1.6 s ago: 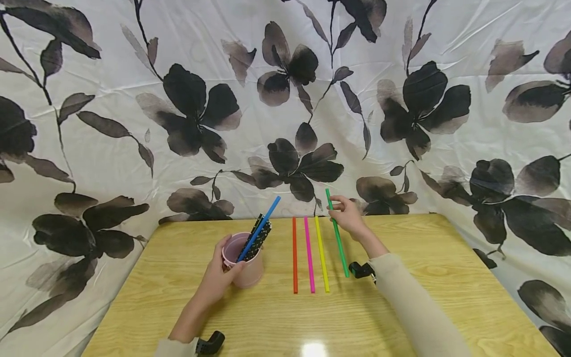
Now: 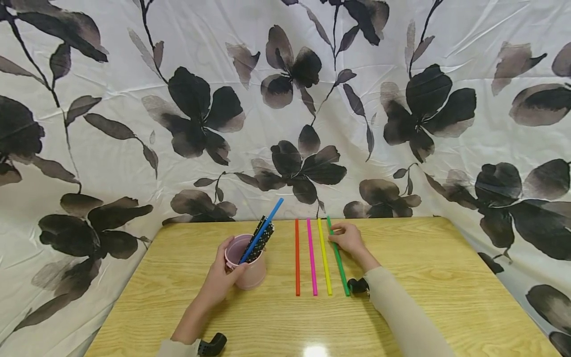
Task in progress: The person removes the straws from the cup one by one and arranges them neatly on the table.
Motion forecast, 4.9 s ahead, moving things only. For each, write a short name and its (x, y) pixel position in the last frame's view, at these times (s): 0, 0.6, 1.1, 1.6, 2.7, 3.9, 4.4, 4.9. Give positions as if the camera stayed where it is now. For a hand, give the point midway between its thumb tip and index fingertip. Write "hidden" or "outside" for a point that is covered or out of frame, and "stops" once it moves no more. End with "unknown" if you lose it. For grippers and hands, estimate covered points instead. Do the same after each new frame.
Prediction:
right hand: (321, 232) (320, 233) (320, 234) (320, 234) (321, 233) (289, 210) (269, 212) (262, 218)

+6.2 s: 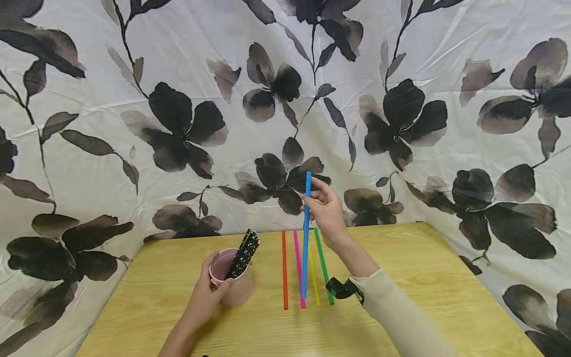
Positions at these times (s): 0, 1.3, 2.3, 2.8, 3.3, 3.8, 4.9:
blue straw: (306, 235) (336, 255) (332, 265) stops
right hand: (300, 185) (318, 223) (316, 237) stops

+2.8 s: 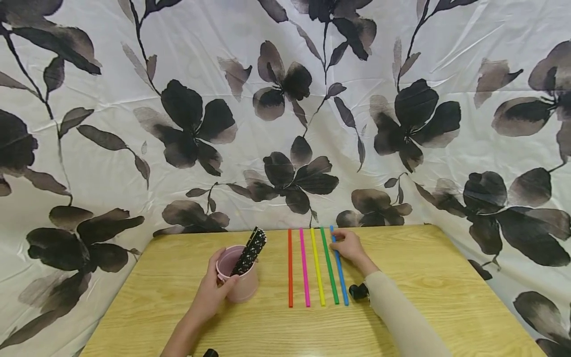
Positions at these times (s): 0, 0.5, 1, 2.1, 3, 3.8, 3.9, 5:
right hand: (323, 237) (323, 239) (323, 239) (325, 238) (285, 229) (255, 242) (254, 243) (247, 247)

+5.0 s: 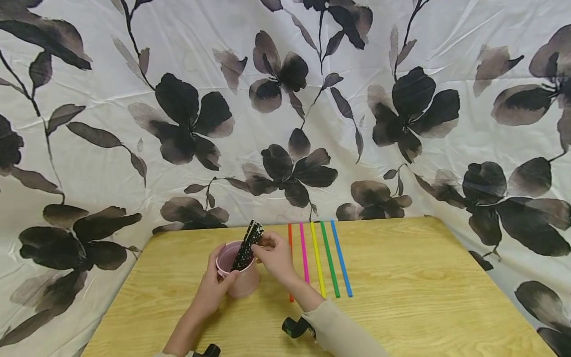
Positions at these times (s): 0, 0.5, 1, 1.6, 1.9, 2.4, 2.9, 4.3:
black patterned straw: (249, 249) (250, 246) (283, 217) (321, 217) (333, 217) (350, 225) (351, 237) (350, 249)
right hand: (246, 243) (250, 230) (284, 187) (310, 185) (320, 190) (331, 205) (336, 215) (334, 231)

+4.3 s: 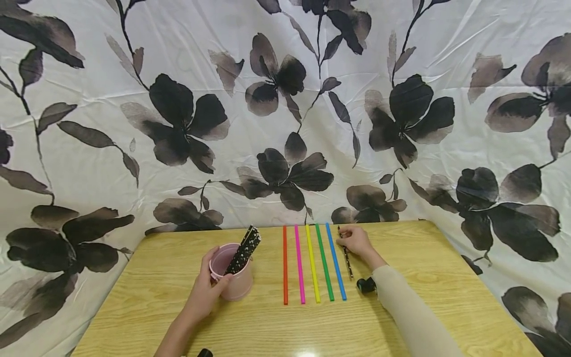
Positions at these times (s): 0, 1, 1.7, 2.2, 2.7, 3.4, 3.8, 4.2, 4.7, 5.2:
right hand: (329, 235) (328, 236) (328, 234) (328, 234) (328, 234) (318, 221) (281, 227) (255, 242) (248, 245) (249, 241)

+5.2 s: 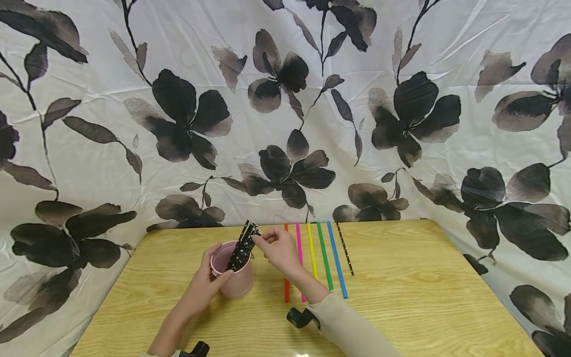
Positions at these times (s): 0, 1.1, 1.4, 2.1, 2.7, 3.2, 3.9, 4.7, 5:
black patterned straw: hidden (248, 248) (257, 239) (315, 222) (345, 229) (355, 238) (355, 248) stops
right hand: (250, 237) (245, 231) (260, 215) (306, 189) (327, 205) (338, 215) (338, 224) (335, 229) (335, 230)

